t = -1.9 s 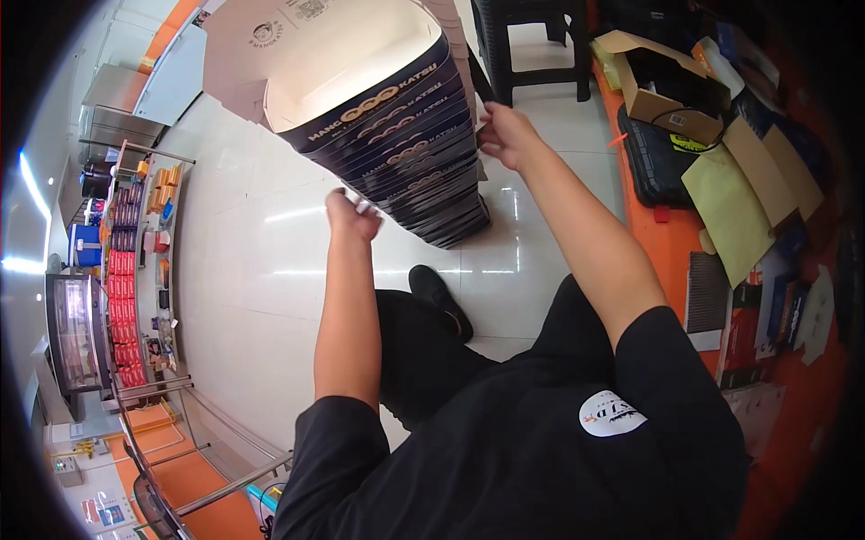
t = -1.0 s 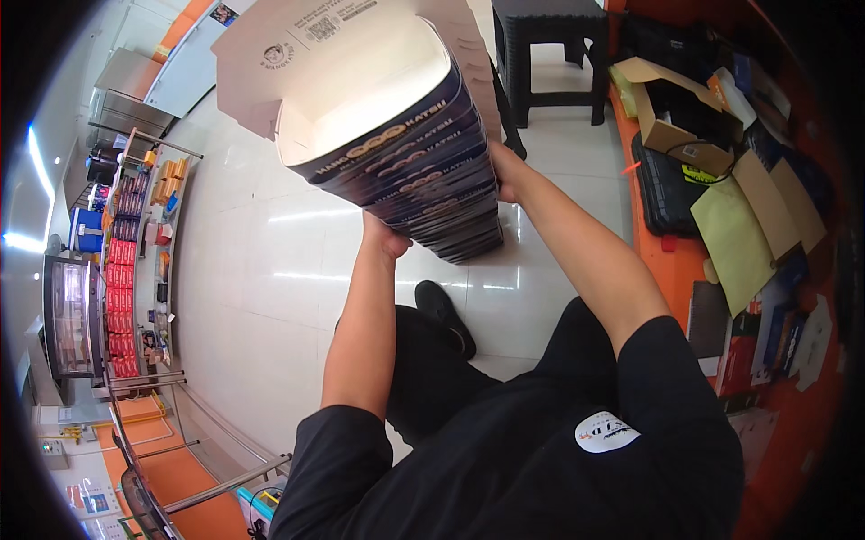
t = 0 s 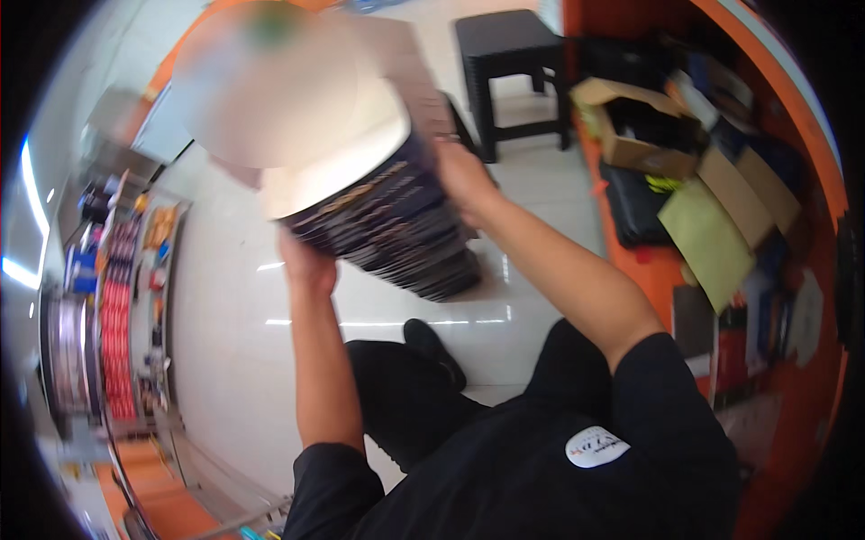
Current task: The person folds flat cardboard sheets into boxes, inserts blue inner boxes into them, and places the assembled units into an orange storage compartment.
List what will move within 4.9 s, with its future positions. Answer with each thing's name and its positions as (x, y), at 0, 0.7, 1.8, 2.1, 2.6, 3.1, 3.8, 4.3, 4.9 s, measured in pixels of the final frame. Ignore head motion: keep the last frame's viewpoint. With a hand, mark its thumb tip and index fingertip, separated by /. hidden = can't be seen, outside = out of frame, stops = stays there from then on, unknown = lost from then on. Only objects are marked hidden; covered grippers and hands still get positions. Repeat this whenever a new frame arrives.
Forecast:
tall stack of nested navy boxes: (378, 223) (374, 208) (384, 214) (381, 228) (371, 231) (366, 229) (360, 242) (353, 252) (349, 266)
blue Mang Katsu box with tan lid: hidden (737, 456) (636, 235) (570, 200) (435, 136) (372, 44) (274, 174) (224, 187) (232, 201)
left hand: (283, 205)/(306, 187) (296, 232)/(297, 220) (292, 248)/(307, 217) (280, 244)/(286, 214) (278, 220)/(267, 192) (296, 220)/(298, 202) (299, 238)/(295, 213) (312, 231)/(301, 220) (325, 226)/(293, 208)
right hand: (432, 140)/(415, 153) (592, 281)/(590, 275) (636, 317)/(632, 307) (600, 283)/(587, 277) (574, 212)/(539, 195) (532, 163)/(529, 141) (413, 148)/(381, 144) (343, 164)/(260, 174) (336, 201)/(299, 192)

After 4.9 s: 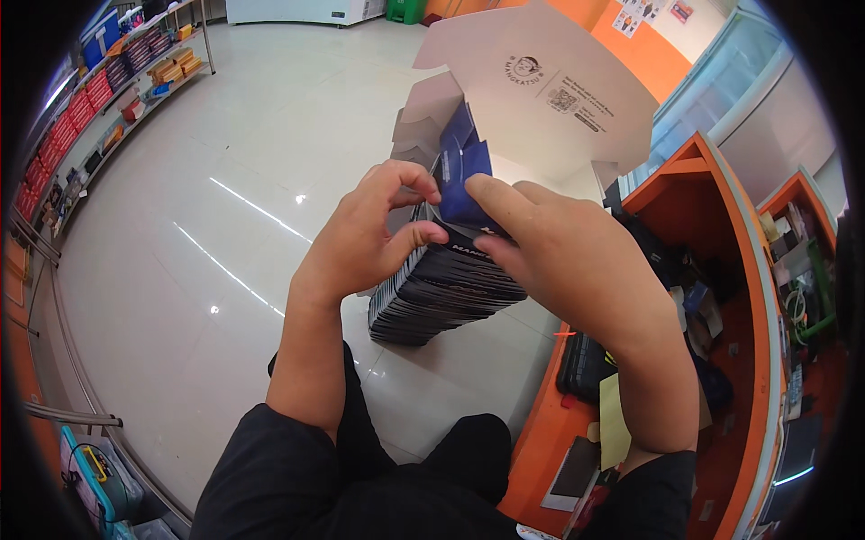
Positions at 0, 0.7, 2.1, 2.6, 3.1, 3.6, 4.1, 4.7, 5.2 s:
tall stack of nested navy boxes: (439, 290) (425, 286) (438, 270) (468, 272) (478, 276) (486, 289) (462, 290) (486, 277) (463, 265)
blue Mang Katsu box with tan lid: (514, 162) (505, 197) (519, 205) (510, 201) (500, 176) (488, 222) (456, 223) (493, 175) (452, 155)
left hand: (442, 233)/(433, 189) (451, 246)/(443, 209) (428, 186)/(436, 182) (416, 175)/(420, 170) (530, 239)/(524, 198) (538, 204)/(549, 216) (529, 219)/(535, 229) (446, 246)/(412, 204) (382, 188)/(373, 153)
right hand: (509, 238)/(485, 195) (503, 162)/(472, 135) (471, 150)/(461, 157) (647, 205)/(639, 190) (495, 288)/(545, 240) (465, 312)/(531, 261) (432, 336)/(503, 258) (466, 374)/(515, 337) (638, 480)/(647, 484)

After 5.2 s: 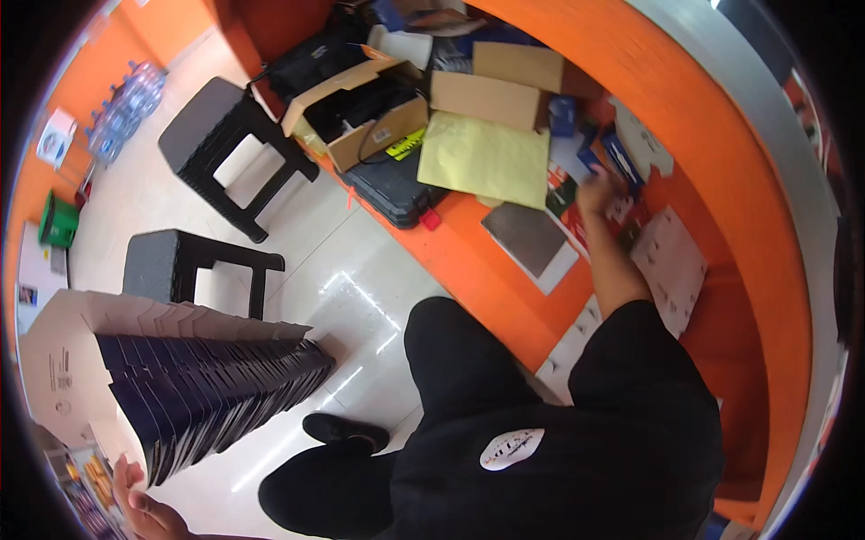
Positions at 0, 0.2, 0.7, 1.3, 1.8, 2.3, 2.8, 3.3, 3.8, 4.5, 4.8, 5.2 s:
tall stack of nested navy boxes: (189, 385) (174, 396) (198, 429) (201, 417) (203, 441) (199, 441) (198, 443) (194, 444) (200, 443) (197, 437) (194, 438) (191, 391)
blue Mang Katsu box with tan lid: (101, 405) (122, 421) (130, 408) (124, 379) (147, 428) (160, 427) (162, 430) hidden hidden hidden hidden hidden
blue Mang Katsu box with tan lid: (615, 159) (590, 158) (563, 198) hidden (62, 449) (86, 444) (101, 440) (106, 412) (109, 421) (104, 398) (110, 397) (113, 340)
left hand: (126, 499)/(114, 463) (143, 511)/(134, 482) (119, 482)/(112, 470) (118, 447)/(119, 441) (118, 455)/(119, 441) (115, 453)/(117, 442) (118, 450)/(120, 439) (123, 458)/(123, 446) (126, 440)/(121, 430) (109, 424)/(106, 416) (106, 429)/(107, 421) (112, 442)/(119, 410)
right hand: (576, 170)/(587, 162) (581, 152)/(619, 144) (570, 180)/(586, 173) (310, 334)/(274, 298) (108, 477)/(88, 464) (114, 454)/(96, 466) (120, 478)/(105, 467) (93, 457)/(91, 458) (83, 406)/(84, 412) (81, 390)/(83, 395) (76, 402)/(72, 420) (249, 291)/(245, 281)

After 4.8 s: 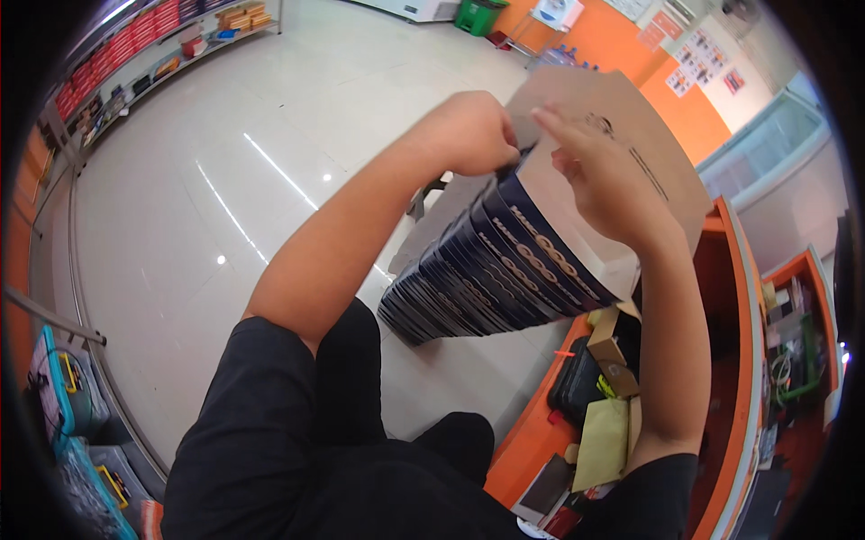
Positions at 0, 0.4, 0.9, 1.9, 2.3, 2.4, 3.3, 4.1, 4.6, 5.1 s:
tall stack of nested navy boxes: (487, 270) (495, 261) (449, 228) (450, 224) (452, 229) (453, 229) (452, 226) (442, 221) (462, 230) (491, 245)
blue Mang Katsu box with tan lid: (574, 216) (551, 191) (492, 134) (437, 93) (440, 98) (442, 99) (447, 97) (417, 92) (449, 91) (489, 101)
small purple and white box: hidden hidden hidden hidden hidden hidden (632, 490) (609, 516) (594, 531) outside
left hand: (506, 158)/(499, 153) (468, 140)/(475, 153) (423, 196)/(432, 198) (378, 200)/(379, 186) (379, 208)/(378, 190) (382, 208)/(380, 190) (380, 203)/(382, 188) (358, 205)/(362, 188) (356, 183)/(376, 177) (383, 178)/(397, 155)
right hand: (573, 161)/(551, 132) (579, 331)/(573, 320) (530, 295)/(518, 267) (662, 465)/(672, 487) (638, 471)/(670, 471) (635, 471)/(668, 467) (655, 476)/(693, 460) (626, 495)/(644, 503) outside outside

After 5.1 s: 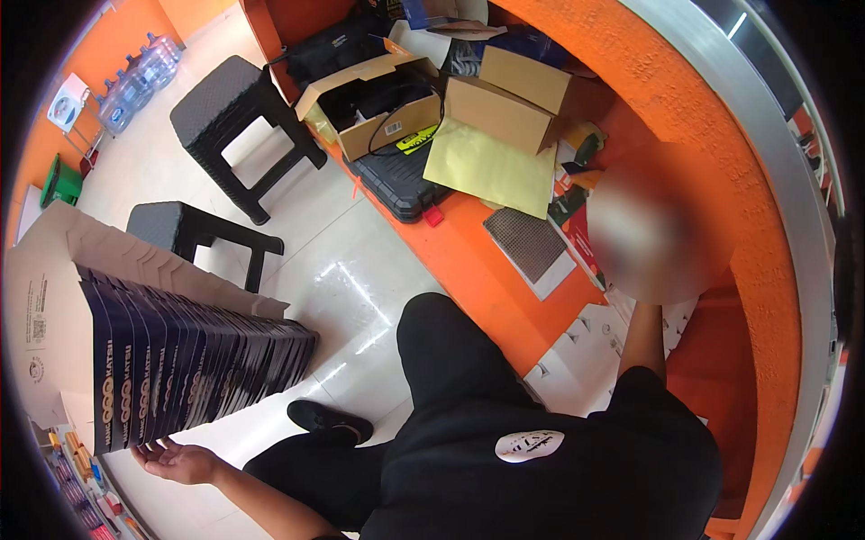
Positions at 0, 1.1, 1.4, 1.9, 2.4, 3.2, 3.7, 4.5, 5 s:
tall stack of nested navy boxes: (176, 358) (192, 365) stops
small purple and white box: (632, 227) (533, 280) (516, 280) stops
red laminated 'pick up here' sign: (573, 219) (573, 219) (573, 219) (566, 177) (619, 204) (456, 344) (555, 207) (467, 282) (489, 342)
blue Mang Katsu box with white lid: (619, 169) (619, 169) (619, 169) (603, 195) (599, 275) (473, 301) (456, 265) (495, 212) (398, 326)
left hand: (146, 467)/(130, 440) (118, 521)/(102, 507) (97, 477)/(73, 446) (101, 485)/(74, 446) (186, 522)/(157, 513) (463, 315)/(466, 294) (446, 318)/(451, 309) (424, 303)/(421, 280) (481, 356)/(474, 348)
right hand: (663, 230)/(675, 225) (549, 302)/(561, 293) (624, 278)/(630, 281) (585, 214)/(580, 206) (684, 184)/(686, 178) (569, 247)/(565, 232) (624, 216)/(628, 212) (586, 211)/(595, 204) (577, 207)/(561, 190)

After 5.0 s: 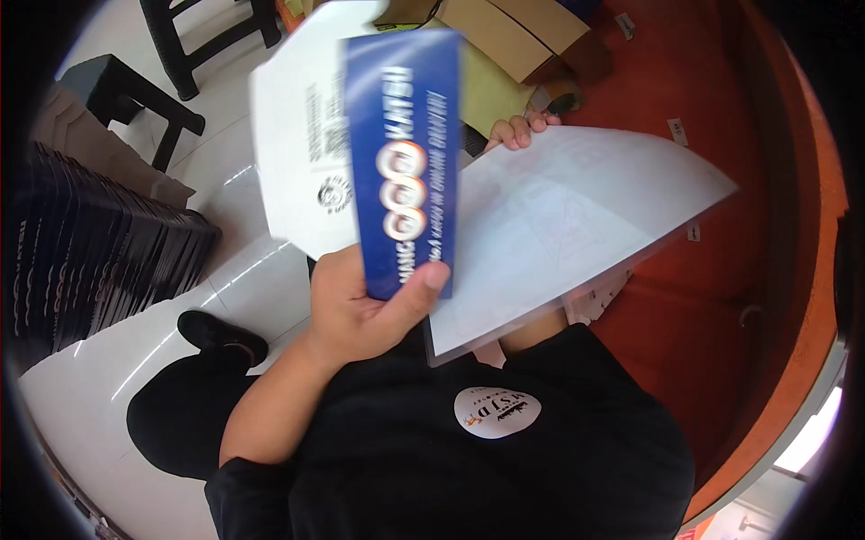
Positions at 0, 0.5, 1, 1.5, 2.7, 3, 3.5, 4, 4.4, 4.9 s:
red laminated 'pick up here' sign: (561, 223) (543, 234) (542, 207) (456, 152) (641, 235) (733, 250) (713, 179) (719, 184) (700, 182) (706, 177)
blue Mang Katsu box with white lid: (378, 162) (293, 180) (298, 147) (346, 184) (268, 174) (277, 157) (258, 165) (277, 164) (281, 158) (293, 163)
left hand: (442, 270)/(429, 259) (367, 279)/(372, 231) (357, 249)/(363, 215) (400, 228)/(383, 210) (301, 214)/(275, 187) (293, 203)/(268, 187) (266, 211)/(246, 199) (270, 209)/(253, 193) (275, 206)/(253, 188) (282, 209)/(272, 196)
right hand: (565, 143)/(557, 118) (576, 142)/(576, 124) (557, 140)/(555, 125) (385, 229)/(450, 155) (653, 260)/(663, 251) (687, 205)/(717, 206) (665, 183)/(684, 158) (672, 180)/(689, 158) (660, 171)/(690, 164) (698, 188)/(725, 164)

